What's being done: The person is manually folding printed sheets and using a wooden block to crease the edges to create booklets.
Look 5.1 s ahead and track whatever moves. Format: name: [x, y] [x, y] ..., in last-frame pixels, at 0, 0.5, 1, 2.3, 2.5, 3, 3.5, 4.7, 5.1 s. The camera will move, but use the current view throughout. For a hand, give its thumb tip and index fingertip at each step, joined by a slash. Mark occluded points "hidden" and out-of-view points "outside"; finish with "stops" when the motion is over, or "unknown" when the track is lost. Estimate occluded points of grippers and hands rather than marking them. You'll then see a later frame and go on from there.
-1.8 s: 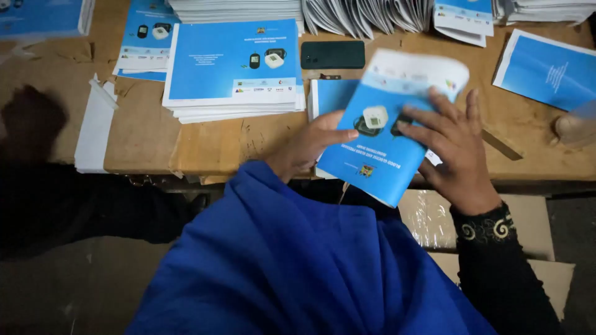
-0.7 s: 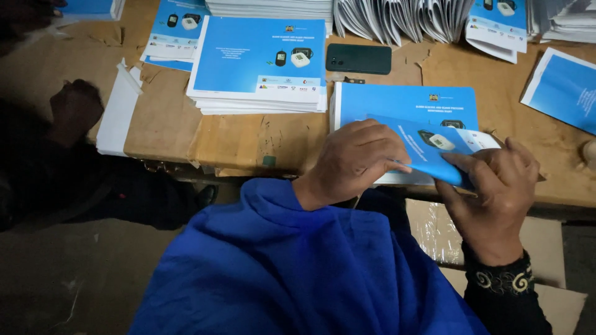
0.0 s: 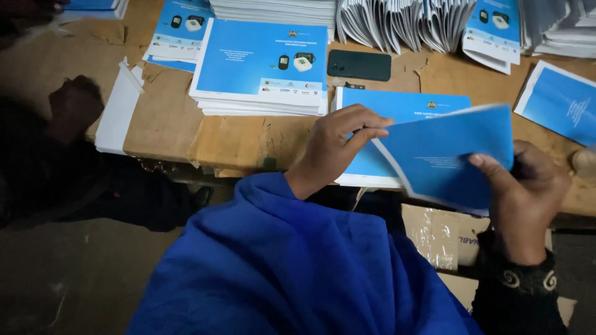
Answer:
blue printed booklet: [447, 158] [415, 149] [393, 134] [386, 143] [387, 144] [391, 143] [388, 142] [513, 46] [513, 46]
wooden creasing block: [501, 148] [501, 148] [501, 148] [451, 133] [425, 123] [401, 99] [507, 144] [523, 151] [523, 151]
left hand: [383, 130]/[391, 125] [364, 114]/[365, 110] [348, 101]/[355, 92] [392, 156]/[376, 109] [391, 159]/[375, 108] [389, 159]/[371, 108] [392, 157]/[374, 111] [386, 148]/[383, 108] [436, 173]/[439, 151]
right hand: [473, 154]/[486, 150] [441, 135]/[447, 126] [403, 108]/[414, 87] [485, 161]/[443, 143] [442, 148]/[417, 137] [408, 110]/[401, 105] [508, 153]/[518, 135] [458, 119]/[463, 106] [476, 188]/[485, 189]

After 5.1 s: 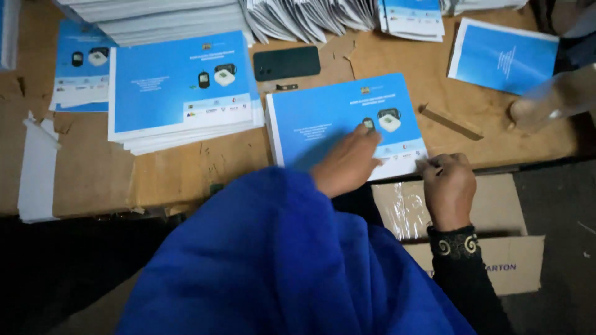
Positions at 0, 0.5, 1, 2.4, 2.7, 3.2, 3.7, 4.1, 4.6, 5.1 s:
blue printed booklet: [346, 128] [352, 126] [353, 124] [350, 120] [349, 120] [361, 125] [400, 119] [387, 105] [322, 123] [344, 155]
left hand: [380, 162]/[378, 138] [392, 119]/[391, 118] [394, 116]/[393, 111] [401, 110]/[387, 112] [400, 107]/[389, 113] [365, 113]/[373, 106] [296, 114]/[293, 96] [299, 132]/[291, 117] [316, 148]/[312, 148] [274, 136]/[276, 98]
right hand: [423, 165]/[431, 164] [424, 162]/[434, 164] [419, 166]/[433, 152] [409, 166]/[415, 170] [413, 164]/[421, 166] [417, 126]/[410, 128] [457, 111]/[483, 118] [410, 136]/[427, 121] [333, 195]/[323, 151] [372, 162]/[374, 144]

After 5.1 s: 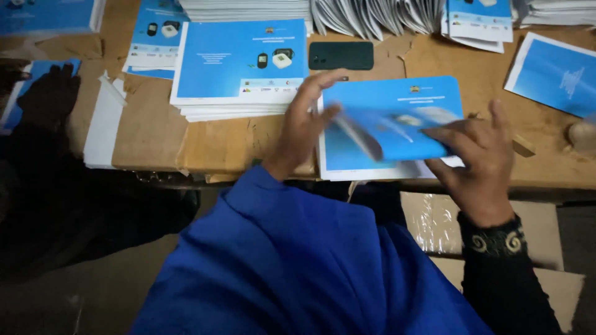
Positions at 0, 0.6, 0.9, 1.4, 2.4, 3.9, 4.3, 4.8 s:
blue printed booklet: [400, 133] [416, 144] [414, 147] [416, 160] [362, 133] stops
wooden creasing block: [518, 146] [518, 146] [518, 146] [518, 146] [518, 146] [363, 68] [435, 158] [502, 131]
left hand: [338, 105]/[342, 73] [389, 158]/[390, 144] [392, 151]/[386, 151] [361, 121]/[371, 120] [334, 107]/[332, 109] [373, 148]/[350, 104] [372, 148]/[348, 104] [374, 147]/[345, 103]
right hand: [422, 148]/[427, 131] [429, 154]/[439, 143] [404, 170]/[418, 142] [448, 147]/[463, 145] [363, 135]/[367, 100] [372, 74]/[363, 63] [451, 162]/[445, 152] [399, 144]/[410, 133]

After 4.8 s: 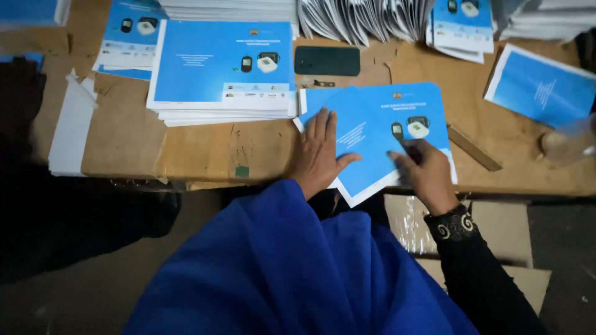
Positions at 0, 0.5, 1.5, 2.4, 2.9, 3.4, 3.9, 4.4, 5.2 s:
blue printed booklet: [354, 144] [544, 1] [470, 32] stops
blue printed booklet: [396, 126] [396, 126] [398, 131] [410, 132] [411, 125] [406, 127] [397, 133] [506, 127] [437, 147]
left hand: [361, 158]/[333, 113] [363, 160]/[347, 113] [392, 108]/[385, 86] [433, 134]/[430, 134] [443, 123]/[425, 127] [435, 123]/[423, 125] [420, 123]/[422, 115] [328, 110]/[354, 93] [340, 124]/[333, 109]
right hand: [387, 155]/[397, 144] [534, 39]/outside [442, 180]/[460, 163] [458, 176]/[469, 179] [436, 183]/[443, 184] [437, 182]/[444, 182] [445, 151]/[431, 120] [514, 120]/[550, 114] [462, 149]/[492, 139]

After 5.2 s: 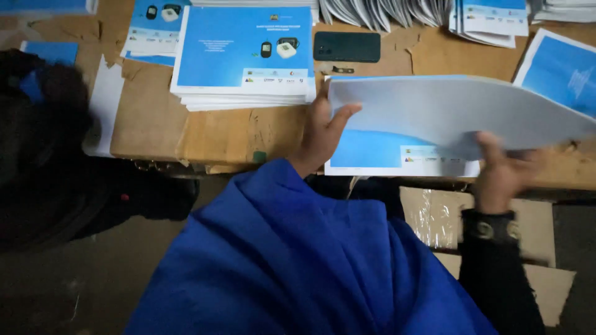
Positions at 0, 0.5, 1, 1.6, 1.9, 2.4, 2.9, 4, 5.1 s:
blue printed booklet: [452, 116] [439, 93] [374, 105] [408, 139] [398, 145] [394, 156] [407, 157] [367, 131] [366, 129]
wooden creasing block: [502, 143] [502, 143] [502, 143] [502, 143] [502, 143] [502, 143] [502, 143] [502, 143] [419, 146]
left hand: [355, 104]/[348, 89] [353, 127]/[344, 122] [355, 133]/[350, 115] [362, 161]/[363, 121] [372, 168]/[373, 149] [370, 155]/[362, 155] [346, 133]/[352, 131] [352, 114]/[344, 108] [381, 143]/[364, 101]
right hand: [480, 130]/[513, 119] [443, 148]/[469, 130] [382, 173]/[364, 148] [409, 147]/[423, 135] [409, 154]/[423, 146] [380, 175]/[396, 148] [437, 148]/[451, 146] [365, 133]/[372, 95] [425, 149]/[414, 137]

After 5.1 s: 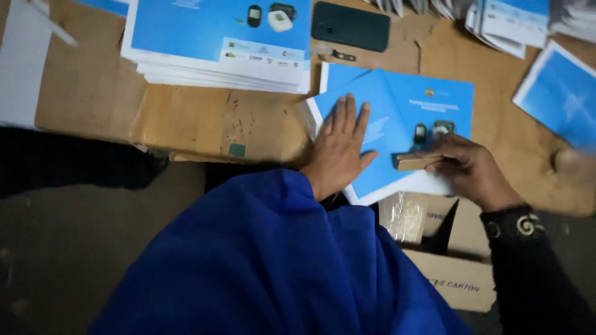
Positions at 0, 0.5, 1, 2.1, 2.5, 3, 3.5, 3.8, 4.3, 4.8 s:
blue printed booklet: [365, 137] [365, 131] [362, 131] [369, 145] [389, 141] outside [536, 19] stops
stack of blue printed sheets: [424, 121] [424, 121] [424, 121] [424, 121] [424, 121] [383, 120] [378, 113] [381, 117] [387, 125] [387, 125]
wooden creasing block: [421, 161] [365, 57] [377, 81] [474, 134] [500, 147] stops
left hand: [379, 153]/[367, 104] [376, 146]/[358, 100] [375, 150]/[358, 104] [375, 159]/[363, 115] [385, 165]/[373, 116] [381, 171]/[391, 134] [408, 138]/[415, 105] [403, 96]/[393, 60] [431, 123]/[447, 89] [450, 139]/[453, 137]
right hand: [428, 167]/[417, 152] [369, 60]/[369, 47] [384, 84]/[379, 73] [485, 141]/[479, 128] [415, 163]/[430, 140] [481, 41]/[509, 4] [463, 166]/[472, 164] [448, 193]/[489, 161] [456, 191]/[485, 174] [473, 184]/[490, 191]

